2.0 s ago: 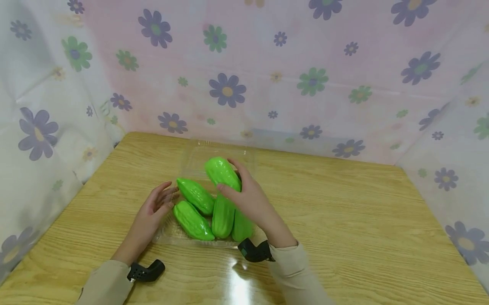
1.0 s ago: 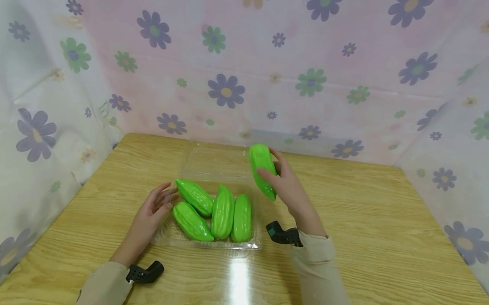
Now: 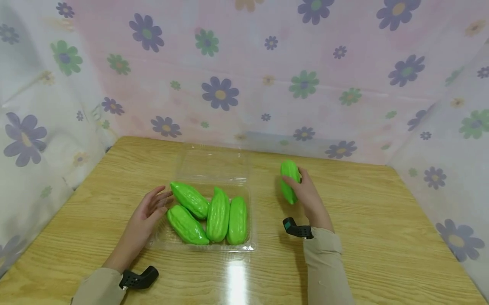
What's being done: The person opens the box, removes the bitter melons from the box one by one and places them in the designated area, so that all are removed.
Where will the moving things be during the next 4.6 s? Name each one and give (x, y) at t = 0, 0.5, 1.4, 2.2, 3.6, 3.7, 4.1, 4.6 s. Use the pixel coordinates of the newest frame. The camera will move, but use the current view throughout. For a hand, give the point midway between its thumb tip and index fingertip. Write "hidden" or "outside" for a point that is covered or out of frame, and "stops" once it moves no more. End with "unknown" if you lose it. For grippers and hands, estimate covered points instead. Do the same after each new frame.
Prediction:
green bitter melon: (290, 181) (299, 185) (301, 190) (299, 190) stops
right hand: (296, 170) (304, 175) (308, 180) (311, 177) (302, 159) (297, 158) (281, 157) (248, 163)

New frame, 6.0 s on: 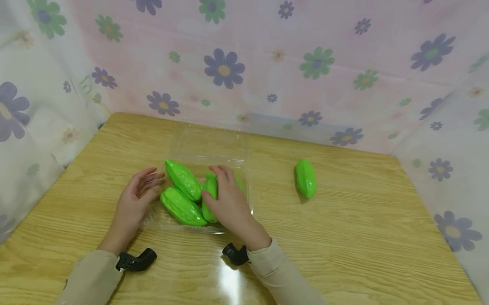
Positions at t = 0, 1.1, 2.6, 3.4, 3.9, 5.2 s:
green bitter melon: (211, 197) (211, 197) (216, 181) (262, 161) (276, 158) hidden
right hand: (210, 179) (205, 189) (215, 165) (270, 139) (285, 137) unknown

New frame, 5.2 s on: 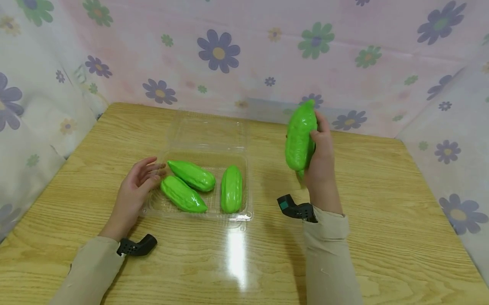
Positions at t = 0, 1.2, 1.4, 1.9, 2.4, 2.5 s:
green bitter melon: hidden (323, 145) (326, 147) (332, 153) (333, 161) hidden

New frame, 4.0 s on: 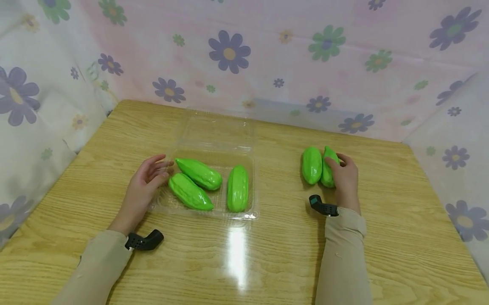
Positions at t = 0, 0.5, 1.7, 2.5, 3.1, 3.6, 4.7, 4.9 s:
right hand: (339, 154) (337, 154) (351, 148) (339, 135) (302, 136) (265, 154) (228, 189) (229, 189)

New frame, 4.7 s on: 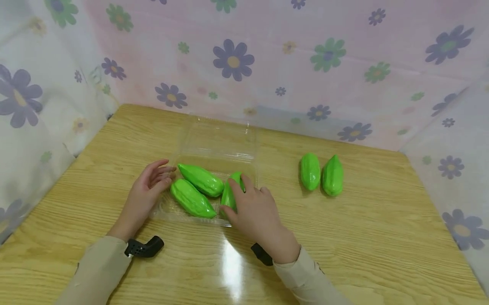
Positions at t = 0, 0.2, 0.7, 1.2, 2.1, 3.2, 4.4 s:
green bitter melon: (231, 195) (231, 194) (231, 193) (231, 193) (235, 174) (251, 164) (281, 161)
right hand: (230, 195) (231, 194) (232, 193) (235, 193) (244, 175) (254, 167) (290, 155)

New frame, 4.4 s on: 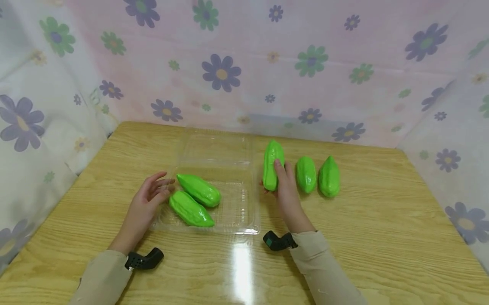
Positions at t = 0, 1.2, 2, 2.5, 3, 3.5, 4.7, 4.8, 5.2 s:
green bitter melon: (274, 165) (279, 169) (291, 165) (282, 163) (285, 164) stops
right hand: (281, 159) (285, 164) (290, 161) (288, 165) (285, 167) (290, 167) (283, 172) (284, 173) (283, 177)

